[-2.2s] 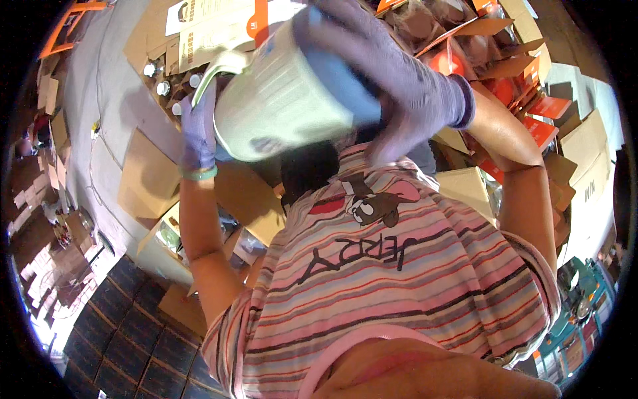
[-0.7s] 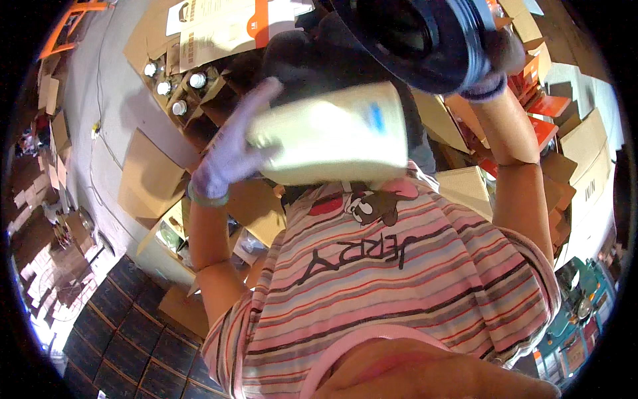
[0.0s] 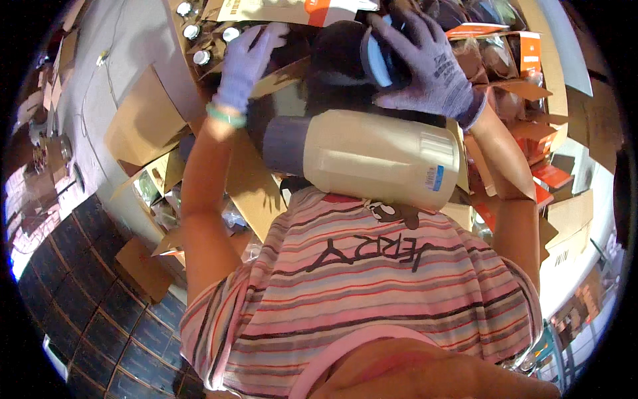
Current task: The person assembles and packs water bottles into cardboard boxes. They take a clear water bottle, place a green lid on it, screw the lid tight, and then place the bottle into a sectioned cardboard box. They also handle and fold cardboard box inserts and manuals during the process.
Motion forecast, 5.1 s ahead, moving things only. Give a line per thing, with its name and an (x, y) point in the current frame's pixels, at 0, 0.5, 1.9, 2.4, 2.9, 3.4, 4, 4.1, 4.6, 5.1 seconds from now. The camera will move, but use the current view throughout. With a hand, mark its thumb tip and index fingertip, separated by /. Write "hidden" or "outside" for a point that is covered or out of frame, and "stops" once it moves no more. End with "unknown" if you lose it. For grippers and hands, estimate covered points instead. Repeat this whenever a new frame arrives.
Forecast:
cream thermos shell with handle and blue cap: (364, 158) (364, 158) (342, 145) (363, 151) (360, 149) (351, 146) (283, 130) (294, 127) (313, 120) (327, 124)
round blue thermos base: (384, 52) (396, 68) (394, 68) (394, 68) (394, 68) (394, 68) (375, 58) (379, 59) (409, 54) (406, 110)
silver glass thermos liner: (231, 38) (237, 41) (487, 136) (443, 141) hidden hidden (300, 116) (313, 114) (347, 100) hidden
left hand: (276, 36)/(281, 31) (251, 40)/(230, 34) (290, 192)/(288, 130) (294, 184)/(282, 122) (272, 162)/(270, 125) (272, 153)/(272, 125) (221, 162)/(242, 145) (224, 159)/(245, 142) (236, 143)/(256, 128) (236, 136)/(257, 127)
right hand: (386, 94)/(383, 15) (399, 74)/(411, 10) (527, 154)/(530, 136) (425, 171)/(437, 125) (422, 179)/(428, 126) (416, 167)/(413, 141) (393, 102)/(358, 42) (394, 99)/(361, 40) (424, 92)/(391, 4) (427, 168)/(402, 47)

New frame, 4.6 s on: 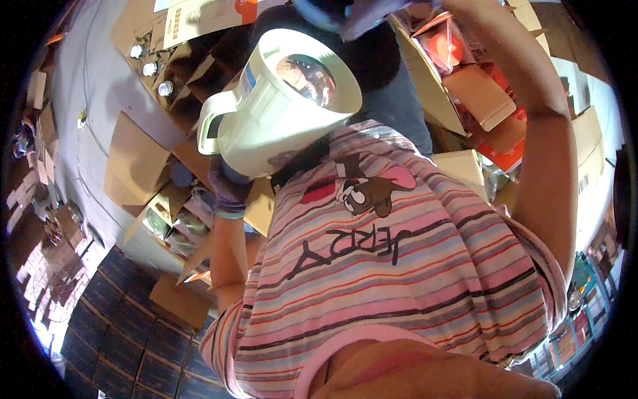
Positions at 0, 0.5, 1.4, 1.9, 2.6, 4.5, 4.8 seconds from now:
cream thermos shell with handle and blue cap: (279, 110) (282, 108) (290, 96) (299, 114) (310, 100) (287, 83) (288, 84)
round blue thermos base: (329, 10) (330, 60) (359, 51) (381, 93) (375, 68) (384, 67) (399, 56)
left hand: (214, 156)/(230, 136) (213, 149)/(231, 135) (192, 163)/(201, 141) (209, 153)/(207, 131) (204, 146)/(223, 122) (177, 144)/(166, 122) (134, 173)/(136, 129)
right hand: (357, 38)/outside (383, 112)/(290, 2) (396, 115)/outside (447, 6)/outside (399, 30)/outside (412, 135)/(390, 4) (377, 41)/(343, 6)

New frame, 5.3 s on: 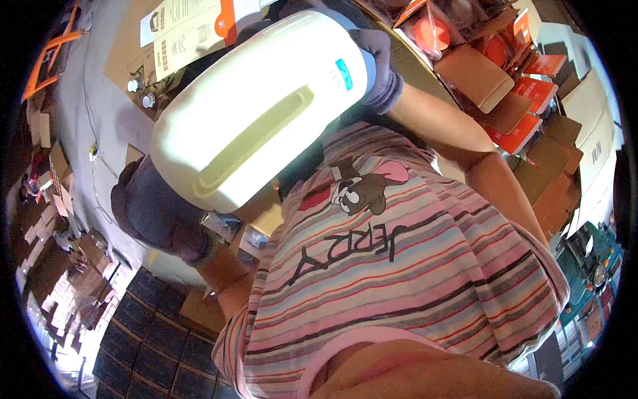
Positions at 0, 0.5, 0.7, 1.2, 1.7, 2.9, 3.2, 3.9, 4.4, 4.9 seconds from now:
cream thermos shell with handle and blue cap: (257, 110) (258, 109) (258, 111) (240, 149) (241, 142) (236, 135) (235, 131) (268, 132) (288, 118) (293, 107)
round blue thermos base: (361, 55) (358, 43) (349, 66) (261, 94) (265, 77) (247, 66) (247, 63) (296, 64) hidden hidden
clear plastic bag: hidden hidden hidden hidden hidden (333, 69) (319, 76) (258, 86) (292, 104) (295, 89)
left hand: (147, 221)/(138, 183) (144, 217)/(141, 178) (149, 198)/(152, 166) (205, 182)/(215, 164) (201, 186)/(209, 166) (240, 183)/(207, 180) (237, 183)/(202, 180) (201, 203)/(209, 183) (240, 151)/(234, 129) (219, 55)/(215, 37)
right hand: (324, 46)/(311, 34) (313, 76)/(314, 58) (321, 64)/(308, 53) (303, 103)/(273, 86) (272, 85)/(261, 59) (401, 40)/(394, 15) (315, 36)/(303, 10) (290, 61)/(278, 49) (331, 194)/(319, 184) (382, 126)/(361, 119)

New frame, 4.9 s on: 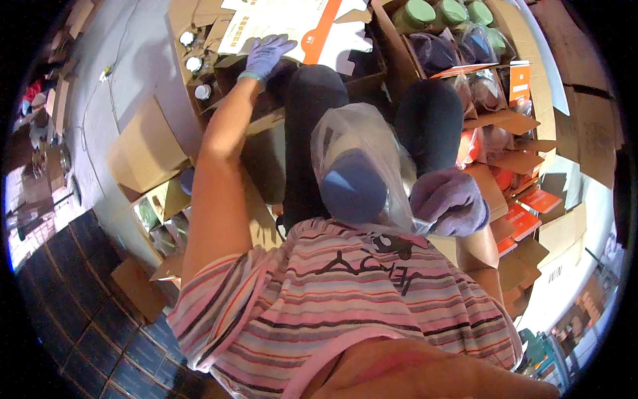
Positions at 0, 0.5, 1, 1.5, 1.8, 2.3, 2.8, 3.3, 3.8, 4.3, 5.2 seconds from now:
clear plastic bag: (364, 155) (361, 168) stops
cream and orange printed product box: (289, 28) outside (325, 27) outside outside (280, 17) (298, 17) (298, 10) (297, 11) (318, 5) outside
left hand: (284, 62)/(291, 43) (148, 20)/(153, 13) (142, 1)/outside (251, 33)/outside (303, 100)/(292, 48) (258, 39)/(237, 8) (305, 15)/outside outside outside unknown
right hand: (437, 236)/(422, 221) outside (426, 23)/outside outside outside outside outside (301, 25)/(294, 14) outside unknown

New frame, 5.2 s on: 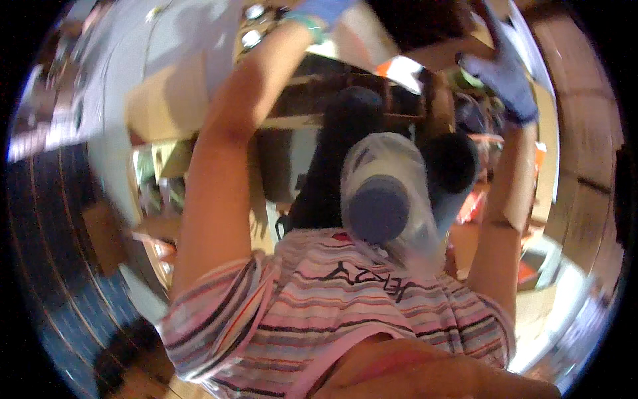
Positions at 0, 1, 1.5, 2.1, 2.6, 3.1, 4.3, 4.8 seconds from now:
cream thermos shell with handle and blue cap: (384, 192) (384, 192) (384, 192) (453, 32) (426, 18) (421, 57) hidden hidden
clear plastic bag: (391, 190) (391, 190) (391, 190) (465, 25) (448, 20) (420, 60) hidden hidden
cream and orange printed product box: (399, 30) (422, 83) (411, 82) (426, 76) (439, 70) (413, 80) (148, 164) (161, 154)
left hand: outside (402, 82)/(428, 56) (390, 69)/(401, 38) (432, 58)/(430, 50) (428, 71)/(425, 54) (407, 71)/(413, 53) (114, 177)/(125, 172) (122, 182)/(146, 162)
right hand: (470, 41)/(484, 2) (461, 61)/(461, 48) (436, 162)/(434, 139) (506, 20)/(508, 8) (464, 45)/(476, 35) (425, 65)/(424, 32) (169, 66)/(171, 53) (125, 114)/(135, 109)

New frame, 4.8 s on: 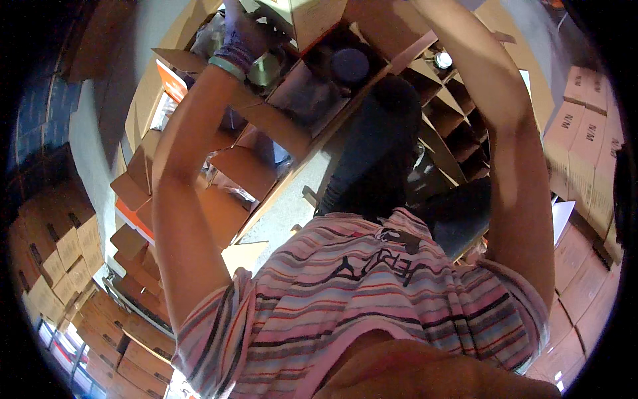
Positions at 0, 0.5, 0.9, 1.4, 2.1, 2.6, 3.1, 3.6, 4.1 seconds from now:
cream thermos shell with handle and blue cap: hidden hidden (277, 11) (299, 6) (298, 6) (290, 19) (279, 21) (289, 26) (285, 30)
clear plastic bag: hidden hidden (272, 13) (310, 16) (293, 8) (279, 18) (269, 19) hidden hidden
cream and orange printed product box: (309, 18) (306, 16) (296, 23) (307, 12) (306, 15) (298, 27) (289, 32) (296, 36) (292, 37)
cream thermos shell with handle and blue cap: (350, 67) (350, 67) (350, 67) (350, 67) (350, 67) (350, 67) (350, 67) (350, 67) (337, 66)
left hand: outside/(269, 2) (226, 7)/(269, 5) (239, 7)/(271, 8) (309, 19)/outside (328, 13)/outside (313, 29)/(322, 17) (304, 33)/(312, 22) (304, 12)/outside (298, 8)/outside
right hand: outside outside outside (334, 8)/(323, 2) (344, 80)/(334, 63) (347, 83)/(337, 66) (344, 81)/(339, 52) (341, 80)/(340, 56) (320, 71)/(325, 65)

